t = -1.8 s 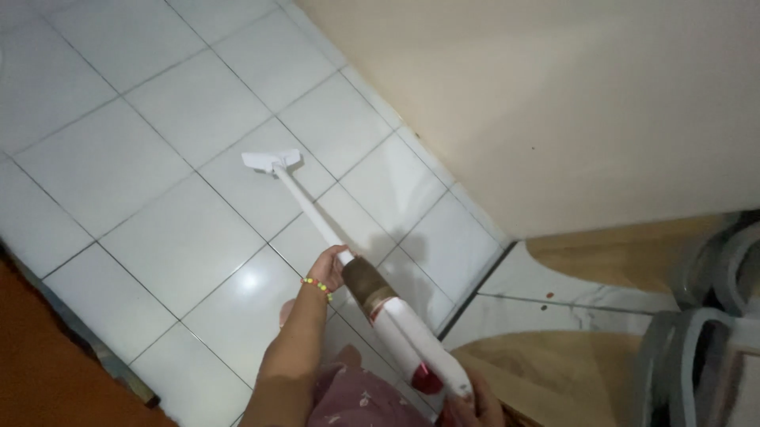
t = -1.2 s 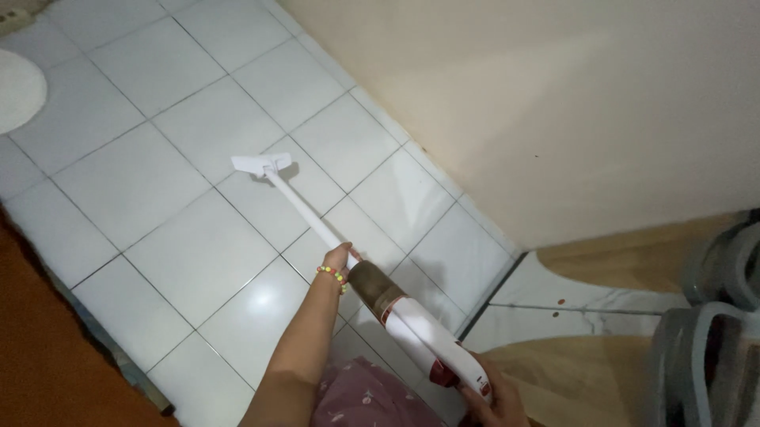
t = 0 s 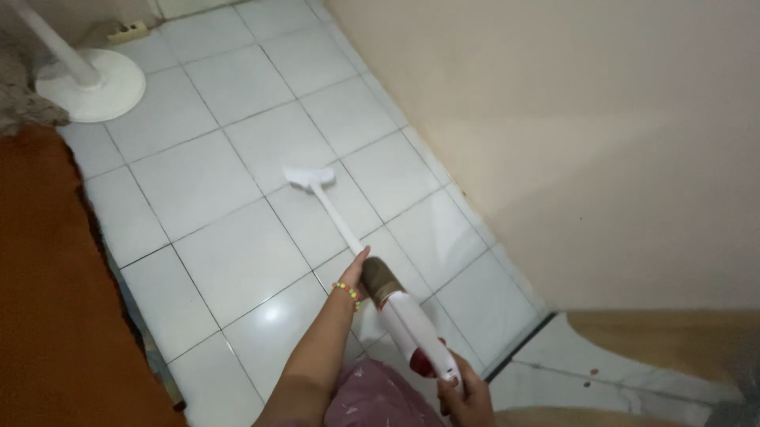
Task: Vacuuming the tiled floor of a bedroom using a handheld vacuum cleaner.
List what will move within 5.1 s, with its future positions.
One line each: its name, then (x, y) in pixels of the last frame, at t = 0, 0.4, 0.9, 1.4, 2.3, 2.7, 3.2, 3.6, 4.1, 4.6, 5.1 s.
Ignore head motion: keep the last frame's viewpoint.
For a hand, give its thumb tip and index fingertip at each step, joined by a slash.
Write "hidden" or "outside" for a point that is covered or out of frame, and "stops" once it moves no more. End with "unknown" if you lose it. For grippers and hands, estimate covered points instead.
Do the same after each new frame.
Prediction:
white stick vacuum cleaner: (376, 274) (392, 242) (398, 252) (399, 263) (402, 293) (411, 299) (423, 314) (407, 335) outside outside outside
left hand: (367, 245)/(382, 260) (387, 215)/(387, 223) (378, 219)/(396, 230) (386, 237)/(394, 242) (381, 273)/(395, 276) (361, 344)/(360, 344) (362, 364)/(371, 369) (372, 364)/(372, 363) outside outside outside
right hand: (444, 372)/(443, 349) (465, 350)/(469, 324) (466, 381)/(468, 332) (476, 372)/(479, 332) (483, 352)/(469, 325) (479, 348)/(466, 324) (484, 356)/(469, 330) (469, 376)/(456, 347) outside outside outside

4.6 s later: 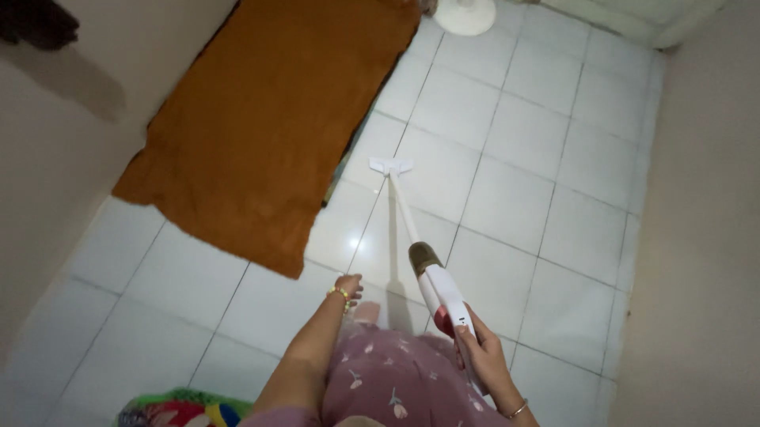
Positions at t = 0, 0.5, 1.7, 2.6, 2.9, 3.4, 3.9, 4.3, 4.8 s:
white stick vacuum cleaner: (422, 255) (421, 305) (262, 378) (104, 359) (84, 354) (71, 355) (93, 351) (103, 351) (88, 341)
left hand: (364, 272)/(363, 277) (357, 296)/(358, 299) (271, 382)/(266, 338) (143, 378)/(127, 374) (117, 372)/(108, 372) (121, 359)/(117, 354) (138, 373)/(144, 376) (128, 378)/(141, 384) (131, 372)/(138, 377)
right hand: (459, 325)/(462, 303) (491, 374)/(489, 354) outside/(367, 416) (167, 386)/(171, 359) (153, 384)/(159, 355) (133, 389)/(141, 357) (152, 382)/(159, 355) (161, 380)/(172, 354) (144, 364)/(155, 340)

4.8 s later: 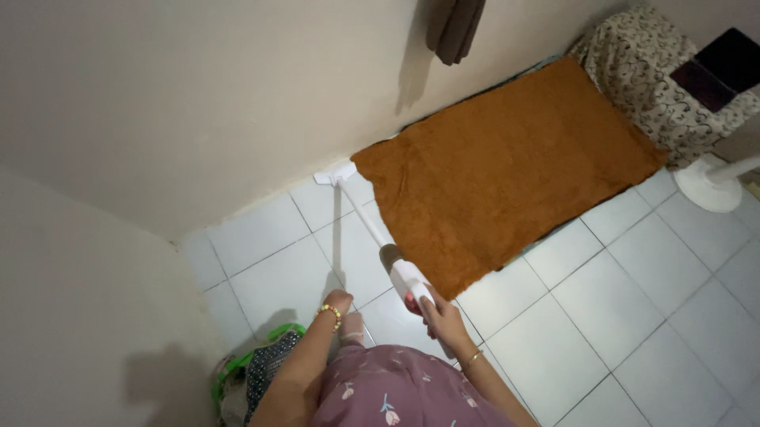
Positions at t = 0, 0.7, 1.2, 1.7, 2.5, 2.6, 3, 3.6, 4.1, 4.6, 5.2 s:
white stick vacuum cleaner: (389, 255) (398, 274) (400, 243) (400, 251) (366, 261) (362, 254) (373, 279) (362, 277) (393, 283) (454, 355) (467, 369)
left hand: (357, 291)/(353, 298) (349, 293)/(349, 299) (340, 291)/(341, 298) (345, 283)/(339, 281) (325, 280)/(309, 262) (326, 283)/(310, 264) (333, 300)/(313, 285) (327, 304)/(310, 293) (330, 311)/(310, 300) (346, 316)/(334, 305) (357, 312)/(344, 295)
right hand: (422, 298)/(422, 284) (442, 323)/(439, 307) (445, 263)/(440, 270) (452, 289)/(448, 290) (398, 305)/(395, 303) (387, 296)/(384, 293) (417, 323)/(415, 309) (406, 317)/(404, 300) (442, 326)/(440, 311) (522, 424)/(517, 408) outside

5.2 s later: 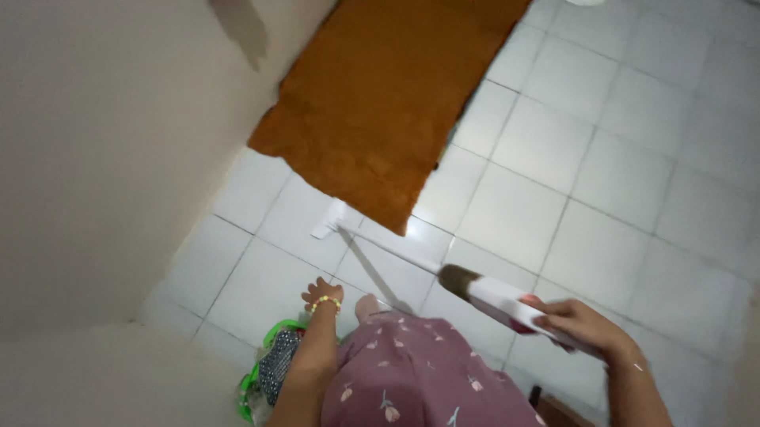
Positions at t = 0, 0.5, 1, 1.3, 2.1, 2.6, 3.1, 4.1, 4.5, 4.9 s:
white stick vacuum cleaner: (455, 280) (424, 259) (476, 273) (514, 276) (568, 317) (579, 307) (581, 328) (561, 335) (531, 276) (503, 247)
left hand: (339, 286)/(320, 278) (362, 277)/(340, 265) (392, 299)/(368, 294) (399, 292)/(374, 284) (413, 271)/(395, 256) (474, 269)/(464, 244) (413, 274)/(400, 258) (503, 334)/(509, 307) (465, 291)/(457, 276) (434, 275)/(428, 266)
right hand: (535, 318)/(532, 321) (489, 294)/(477, 283) (562, 302)/(547, 294) (612, 312)/(593, 300) (683, 392)/(671, 380) (674, 379)/(663, 365) (680, 406)/(673, 411) outside/(604, 408) (545, 336)/(547, 326) (505, 299)/(498, 297)

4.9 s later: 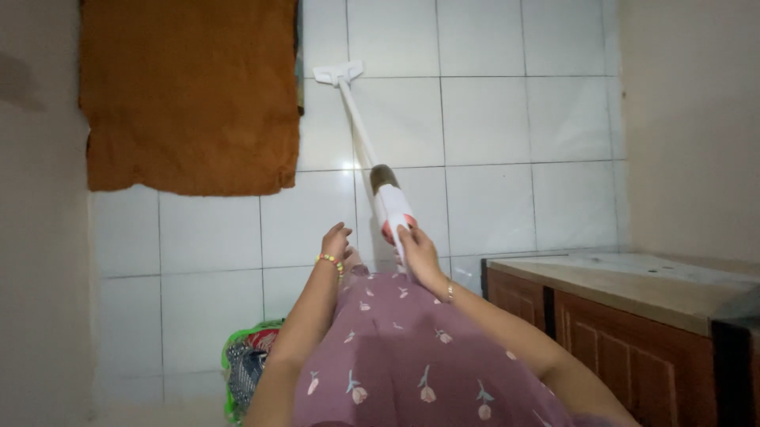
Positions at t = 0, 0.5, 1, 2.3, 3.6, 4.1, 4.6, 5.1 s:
white stick vacuum cleaner: (382, 178) (371, 156) (366, 153) (336, 90) (380, 143) (360, 88) (332, 14) outside
left hand: (351, 229)/(345, 220) (342, 223)/(338, 215) (343, 217)/(345, 215) (299, 151)/(303, 154) (352, 199)/(354, 201) (337, 131)/(340, 138) (296, 104)/(288, 112) (295, 67)/(294, 72)
right hand: (404, 228)/(404, 224) (374, 204)/(367, 210) (367, 198)/(361, 202) (332, 134)/(341, 127) (384, 193)/(386, 182) (352, 141)/(359, 135) (325, 67)/(338, 54) (327, 5)/outside

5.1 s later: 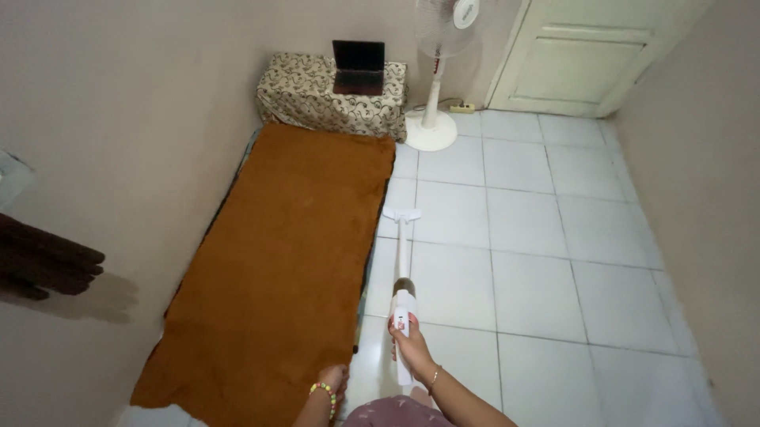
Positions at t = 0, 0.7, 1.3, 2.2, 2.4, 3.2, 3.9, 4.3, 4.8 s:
white stick vacuum cleaner: (404, 287) (407, 224) (381, 172) (407, 192) (415, 205) (433, 239) (432, 216) (430, 184) (425, 170)
left hand: (351, 357)/(349, 363) (364, 292)/(368, 298) (341, 228)/(344, 232) (359, 246)/(361, 252) (367, 259)/(369, 263) (393, 287)/(392, 287) (426, 246)/(434, 247) (424, 214)/(427, 214) (417, 202)/(422, 201)
right hand: (391, 328)/(400, 310) (398, 251)/(400, 250) (373, 192)/(380, 186) (401, 216)/(411, 209) (407, 231)/(413, 229) (424, 279)/(428, 279) (430, 242)/(424, 244) (433, 204)/(427, 205) (429, 186)/(423, 189)

